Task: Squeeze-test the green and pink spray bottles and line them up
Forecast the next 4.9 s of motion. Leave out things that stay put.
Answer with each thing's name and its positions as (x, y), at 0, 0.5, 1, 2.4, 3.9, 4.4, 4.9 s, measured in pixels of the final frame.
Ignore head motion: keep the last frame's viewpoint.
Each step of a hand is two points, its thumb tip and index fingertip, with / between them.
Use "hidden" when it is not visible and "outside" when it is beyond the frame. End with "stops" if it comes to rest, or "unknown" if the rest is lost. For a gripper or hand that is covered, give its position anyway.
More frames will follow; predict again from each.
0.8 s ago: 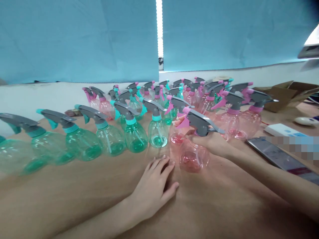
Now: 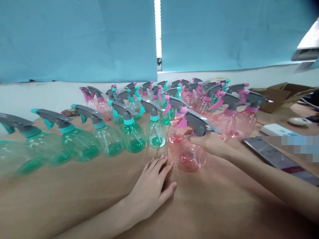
pink spray bottle with grey head: (194, 145) (194, 146) (194, 146) hidden (193, 153) stops

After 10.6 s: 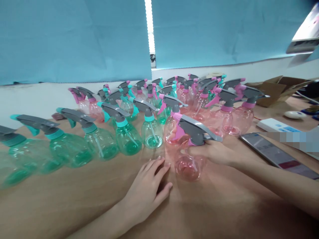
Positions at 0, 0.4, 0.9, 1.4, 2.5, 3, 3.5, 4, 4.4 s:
right hand: (185, 149)/(195, 148) (187, 149)/(200, 147) (179, 147)/(177, 143) (177, 147)/(173, 140) (180, 147)/(180, 145) (179, 148)/(178, 143) (180, 148)/(180, 144) (184, 148)/(187, 149) (181, 147)/(182, 145)

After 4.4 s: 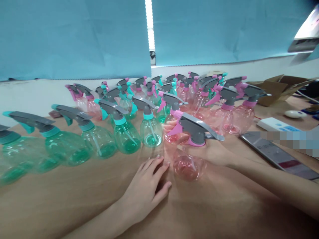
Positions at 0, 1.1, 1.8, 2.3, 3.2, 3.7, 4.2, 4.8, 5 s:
pink spray bottle with grey head: (192, 151) (191, 151) (191, 151) (192, 151) (192, 150) (191, 150) (188, 150) (212, 132) (207, 125)

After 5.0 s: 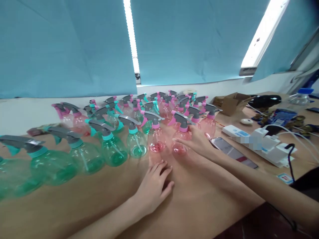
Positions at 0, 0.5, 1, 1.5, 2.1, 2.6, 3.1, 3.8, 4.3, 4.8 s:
pink spray bottle with grey head: (182, 136) (175, 130) stops
pink spray bottle with grey head: (195, 123) (195, 123) (195, 123) (195, 123) (195, 124) (200, 132) (184, 159) (151, 175) (154, 162) (157, 161)
left hand: (170, 182)/(173, 170) (172, 176)/(173, 163) (172, 175)/(173, 163) (176, 173)/(178, 162) (195, 165)/(196, 155) (193, 159)/(193, 150) (187, 176)/(175, 148) (158, 202)/(150, 164) (146, 190)/(147, 173) (146, 189)/(148, 173)
right hand: (176, 138)/(183, 132) (169, 131)/(176, 125) (168, 131)/(175, 123) (195, 131)/(196, 129) (192, 123)/(196, 115) (196, 133)/(200, 126) (181, 160)/(183, 149) (146, 168)/(133, 154) (153, 157)/(146, 153) (154, 154)/(159, 153)

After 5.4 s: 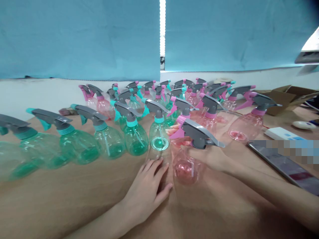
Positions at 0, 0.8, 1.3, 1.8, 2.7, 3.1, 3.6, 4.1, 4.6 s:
right hand: (186, 149)/(183, 147) (179, 144)/(178, 139) (178, 149)/(182, 146) (180, 147)/(180, 143) unknown

